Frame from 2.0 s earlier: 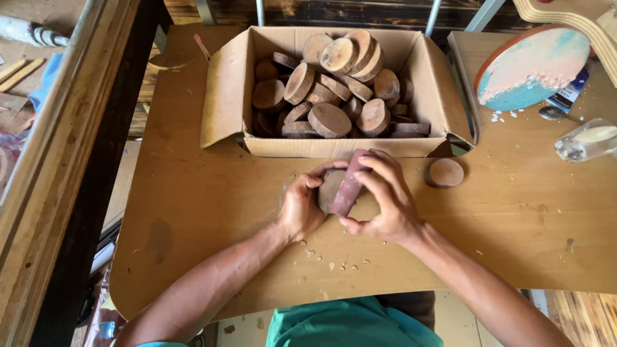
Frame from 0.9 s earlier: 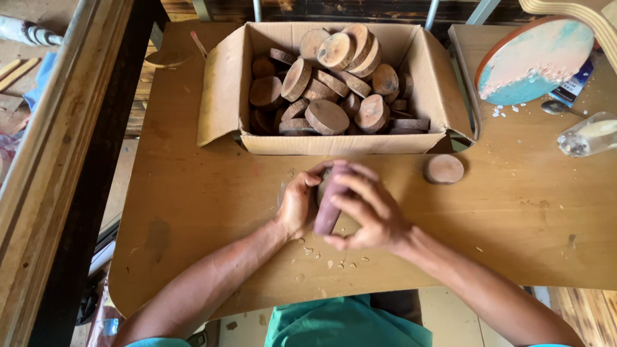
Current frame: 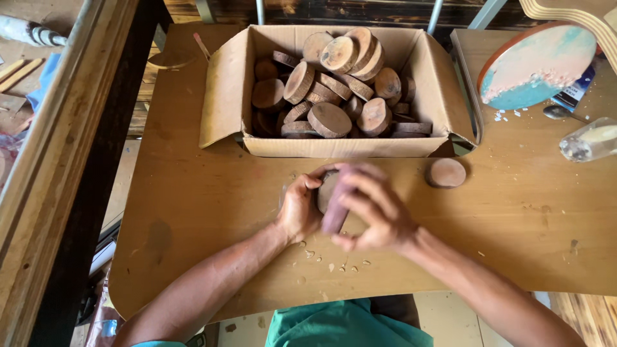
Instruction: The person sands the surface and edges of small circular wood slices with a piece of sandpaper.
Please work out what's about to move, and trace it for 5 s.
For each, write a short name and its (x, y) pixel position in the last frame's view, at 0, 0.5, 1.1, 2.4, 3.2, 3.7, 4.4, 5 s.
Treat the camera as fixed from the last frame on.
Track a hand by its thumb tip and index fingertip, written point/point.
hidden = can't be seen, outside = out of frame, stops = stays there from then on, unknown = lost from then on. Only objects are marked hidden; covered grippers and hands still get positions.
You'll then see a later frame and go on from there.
maroon sandpaper block: (339, 202) (333, 209) (342, 190) (338, 199) (340, 207) (351, 182) (338, 198) (362, 174)
left hand: (317, 183)/(343, 162) (317, 184)/(345, 163) (316, 184)/(343, 163) (315, 177)/(338, 162) (318, 177)/(341, 162) (334, 175)/(356, 166) (327, 173)/(347, 164) (322, 181)/(344, 163)
right hand: (330, 237)/(340, 199) (325, 243)/(332, 208) (328, 223)/(341, 184) (327, 231)/(337, 194) (331, 241)/(339, 205) (339, 215)/(355, 175) (331, 233)/(339, 198) (346, 208)/(364, 167)

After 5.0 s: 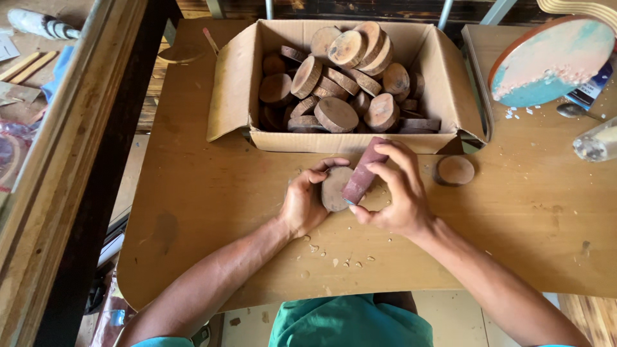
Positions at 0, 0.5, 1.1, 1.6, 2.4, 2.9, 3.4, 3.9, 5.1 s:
round wood slice: (337, 188) (335, 185) (339, 173) (336, 178) (337, 178) (334, 177) (334, 176) (337, 172) (333, 181)
maroon sandpaper block: (365, 171) (364, 167) (351, 189) (350, 189) (357, 174) (348, 189) (340, 206) (328, 213) (339, 193)
left hand: (326, 177)/(348, 159) (327, 177)/(346, 158) (334, 173)/(341, 151) (327, 174)/(334, 156) (323, 160)/(339, 149) (320, 162)/(336, 151) (321, 159)/(336, 149) (322, 162)/(339, 151) (321, 158)/(352, 159)
right hand: (349, 204)/(368, 163) (348, 199)/(366, 161) (339, 217)/(352, 184) (337, 218)/(351, 184) (341, 203)/(361, 166) (336, 219)/(349, 184) (332, 234)/(340, 203) (324, 243)/(325, 214) (328, 226)/(339, 189)

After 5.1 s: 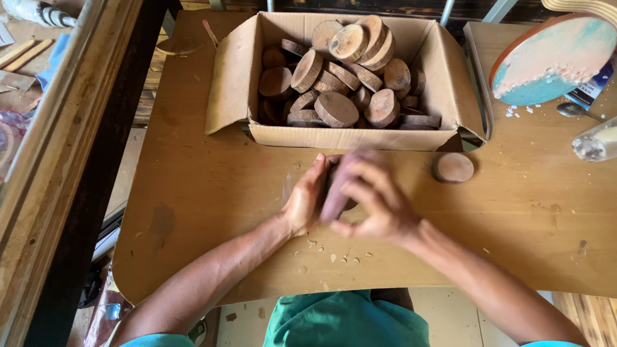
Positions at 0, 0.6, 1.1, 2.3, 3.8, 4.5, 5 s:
maroon sandpaper block: (340, 189) (344, 188) (356, 182) (352, 175) (355, 174) (350, 194) (357, 183)
left hand: (322, 153)/(353, 155) (315, 152)/(347, 157) (314, 151)/(346, 154) (314, 149)/(347, 152) (312, 148)/(343, 153) (323, 167)/(342, 156) (324, 167)/(342, 154)
right hand: (328, 222)/(340, 185) (333, 218)/(346, 184) (343, 215)/(359, 178) (341, 205)/(351, 162) (341, 200)/(366, 161) (337, 224)/(348, 186) (339, 210)/(358, 174)

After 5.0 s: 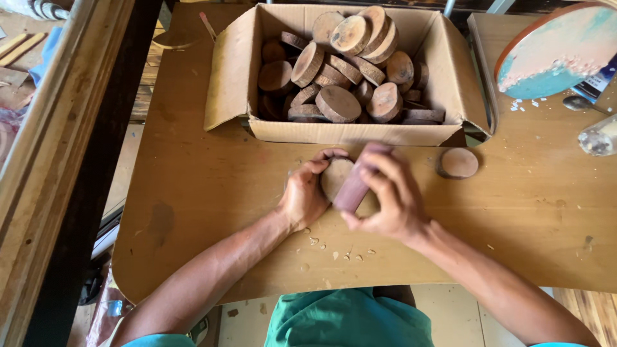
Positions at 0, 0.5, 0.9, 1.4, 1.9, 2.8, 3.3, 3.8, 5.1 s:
maroon sandpaper block: (360, 179) (371, 161) (369, 166) (376, 164) (372, 165) (355, 175) (349, 185) stops
left hand: (325, 163)/(344, 150) (328, 163)/(346, 150) (326, 164)/(346, 152) (326, 164)/(346, 152) (324, 163)/(345, 152) (336, 165)/(353, 155) (330, 165)/(348, 154) (328, 163)/(345, 154) (317, 146)/(346, 150)
right hand: (341, 207)/(360, 171) (347, 183)/(374, 150) (349, 190)/(375, 156) (355, 186)/(383, 153) (351, 191)/(375, 156) (331, 201)/(356, 165) (333, 214)/(347, 180) (335, 212)/(348, 181) (336, 218)/(347, 183)

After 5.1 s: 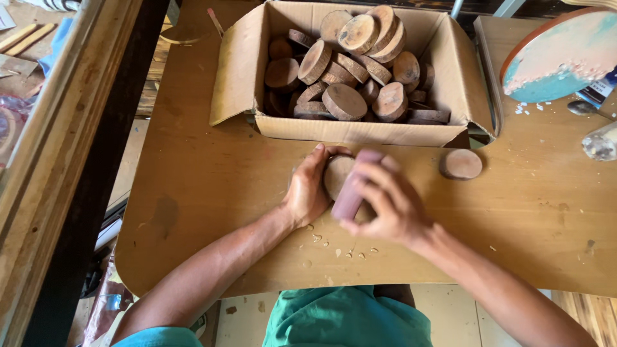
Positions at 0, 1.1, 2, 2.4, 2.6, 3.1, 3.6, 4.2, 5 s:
maroon sandpaper block: (355, 186) (370, 171) (358, 183) (370, 169) (353, 188) (359, 176) (365, 170) (361, 172) (394, 164)
left hand: (322, 144)/(350, 148) (322, 143)/(351, 150) (323, 143)/(350, 150) (325, 144)/(351, 151) (325, 144)/(350, 149) (327, 146)/(352, 152) (327, 145)/(353, 150) (326, 144)/(352, 151) (356, 176)/(346, 142)
right hand: (339, 216)/(352, 181) (350, 197)/(373, 161) (341, 210)/(356, 175) (350, 195)/(371, 158) (339, 216)/(350, 180) (344, 206)/(360, 170) (345, 193)/(367, 155) (342, 204)/(361, 164) (372, 195)/(402, 153)

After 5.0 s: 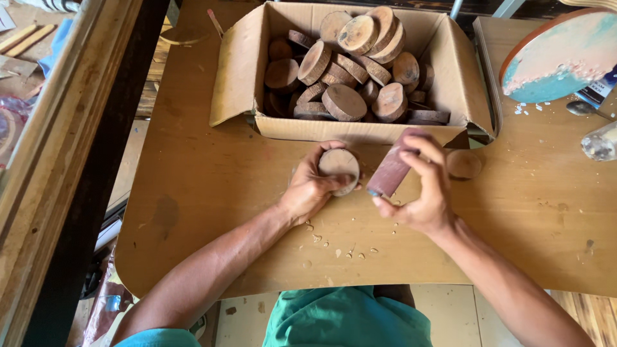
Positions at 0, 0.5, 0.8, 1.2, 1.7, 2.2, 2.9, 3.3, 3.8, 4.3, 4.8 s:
maroon sandpaper block: (394, 165) (364, 178) (350, 185) (357, 173) (334, 200) (338, 201) (356, 171) (330, 201) (353, 171) (348, 181) (340, 185)
left hand: (356, 177)/(346, 142) (328, 146)/(352, 150) (329, 145)/(359, 154) (327, 146)/(363, 157) (321, 144)/(362, 156) (322, 146)/(359, 155) (318, 142)/(356, 153) (327, 144)/(365, 154) (323, 143)/(358, 153) (318, 142)/(353, 152) (321, 140)/(352, 147)
right hand: (372, 195)/(402, 153) (345, 207)/(363, 168) (333, 215)/(348, 176) (338, 203)/(355, 168) (326, 230)/(326, 202) (329, 232)/(331, 201) (337, 199)/(355, 162) (321, 229)/(314, 198) (339, 206)/(365, 156) (340, 213)/(362, 171) (335, 215)/(350, 164)

